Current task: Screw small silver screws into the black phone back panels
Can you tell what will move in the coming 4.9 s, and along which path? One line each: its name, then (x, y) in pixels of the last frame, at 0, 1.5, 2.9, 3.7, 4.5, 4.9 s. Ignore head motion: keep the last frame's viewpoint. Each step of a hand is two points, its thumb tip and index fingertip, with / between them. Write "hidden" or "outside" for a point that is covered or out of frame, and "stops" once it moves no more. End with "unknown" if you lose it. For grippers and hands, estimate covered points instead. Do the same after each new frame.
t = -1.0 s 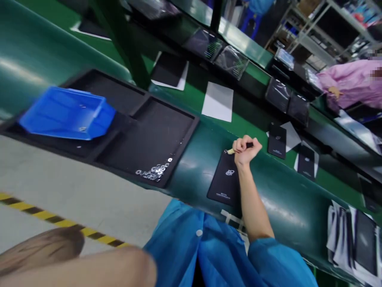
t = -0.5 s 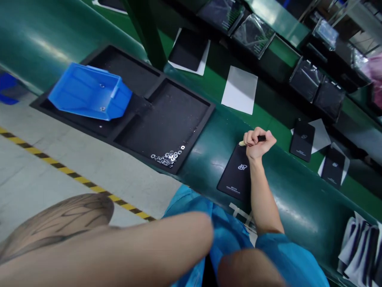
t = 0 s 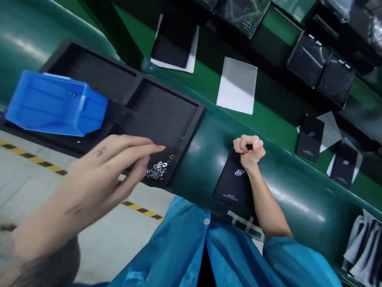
black hand tool with cream tip: (248, 147) (275, 198) hidden (246, 183) (278, 160) (277, 161)
black back panel with logo: (235, 179) (241, 176) (269, 113) stops
black back panel with logo: (173, 40) (173, 40) (202, 60) (244, 165) (236, 170) (236, 170)
left hand: (141, 169)/(155, 150) (231, 194)/(231, 193) (213, 174)/(217, 174) (214, 166)/(213, 164) (225, 141)/(224, 141) (226, 141)/(222, 141)
right hand: (256, 140)/(248, 153) (259, 182)/(263, 175) (214, 73)/(218, 76) (224, 184)/(228, 186) (289, 143)/(281, 143) (287, 143)/(281, 143)

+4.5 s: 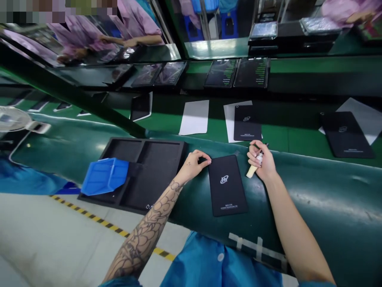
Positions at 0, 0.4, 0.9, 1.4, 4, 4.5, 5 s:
black hand tool with cream tip: (256, 162) (255, 163) (255, 163) (244, 158) (233, 153) (252, 214) hidden
black back panel with logo: (227, 185) (227, 185) (227, 185) (227, 185) (220, 181) (219, 183) (218, 118)
left hand: (210, 161)/(210, 162) (210, 161)/(208, 162) (210, 161)/(205, 159) (213, 164)/(209, 152) (222, 195)/(227, 196) (217, 195)/(221, 196) (199, 192)/(202, 192)
right hand: (255, 142)/(253, 145) (254, 143)/(252, 145) (253, 143)/(252, 145) (251, 137)/(251, 159) (223, 150)/(226, 165) (230, 185)/(230, 176) (243, 120)/(248, 114)

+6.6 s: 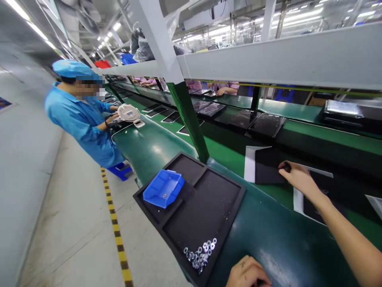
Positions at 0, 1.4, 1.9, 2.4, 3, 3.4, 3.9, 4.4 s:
black hand tool with cream tip: (287, 167) (342, 266) (341, 265) (348, 266) (285, 235) (278, 233) (277, 234) (290, 239)
black back panel with logo: (270, 166) outside stops
left hand: outside/(269, 286) (271, 233)/(266, 236) (269, 233)/(263, 231) (262, 231)/(265, 219) (216, 234)/(213, 226) (204, 249)/(203, 247) (204, 240)/(202, 241) outside
right hand: (282, 171)/(280, 170) (350, 234)/(341, 232) (342, 231)/(334, 230) (355, 233)/(346, 245) (291, 221)/(290, 240) (279, 226)/(284, 243) (278, 226)/(282, 244) (310, 231)/(304, 250)

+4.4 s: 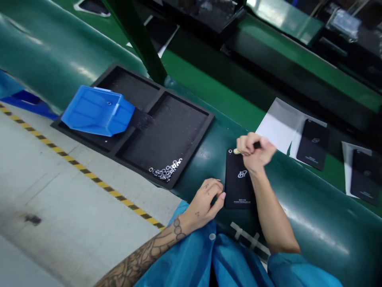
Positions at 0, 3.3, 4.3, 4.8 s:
black hand tool with cream tip: (248, 147) hidden (290, 163) (287, 164)
black back panel with logo: (158, 33) hidden (247, 188) (247, 188)
left hand: (222, 193)/(219, 201) (218, 179)/(220, 183) (242, 156)/(241, 156) (239, 157)/(236, 148)

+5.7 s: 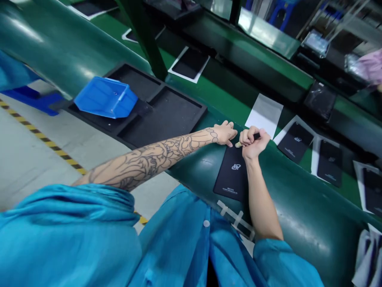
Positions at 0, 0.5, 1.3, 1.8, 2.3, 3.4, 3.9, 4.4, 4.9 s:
black hand tool with cream tip: (248, 140) (236, 138) (233, 137) (236, 138) (236, 141) (309, 153) outside outside (317, 133)
black back panel with logo: hidden hidden hidden hidden hidden outside outside outside (302, 117)
white protective sleeve: hidden hidden hidden hidden hidden outside outside outside (276, 141)
left hand: (231, 146)/(230, 141) (165, 146)/(165, 141) (169, 143)/(174, 142) (170, 143)/(175, 147) (164, 136)/(167, 142) (230, 165)/(228, 165) unknown
right hand: (265, 126)/(254, 143) (245, 127)/(242, 143) (238, 131)/(239, 145) (239, 132)/(239, 147) (240, 134)/(235, 149) (302, 152)/(306, 148) outside outside (316, 123)/(309, 129)

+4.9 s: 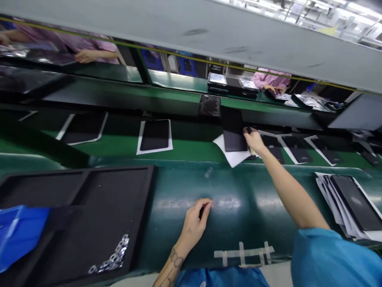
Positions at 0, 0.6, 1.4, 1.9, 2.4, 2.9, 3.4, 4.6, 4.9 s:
black hand tool with cream tip: (249, 134) (241, 136) (237, 168) (238, 167) (237, 168) (222, 165) (207, 168) (204, 168) hidden
black back panel with logo: (233, 130) (227, 133) (219, 199) stops
white protective sleeve: (233, 151) (222, 143) stops
left hand: (209, 206)/(212, 205) (208, 205)/(212, 204) (203, 179)/(203, 180) (205, 175)/(203, 175) (206, 177)/(200, 172) (207, 176)/(201, 167) (117, 243)/(115, 235) (138, 228)/(136, 228) (212, 218)/(217, 217)
right hand: (244, 129)/(244, 133) (233, 126)/(235, 122) (237, 152)/(234, 152) (238, 151)/(236, 153) (237, 151)/(236, 153) (230, 148)/(228, 165) (208, 159)/(212, 171) (205, 161)/(211, 174) unknown

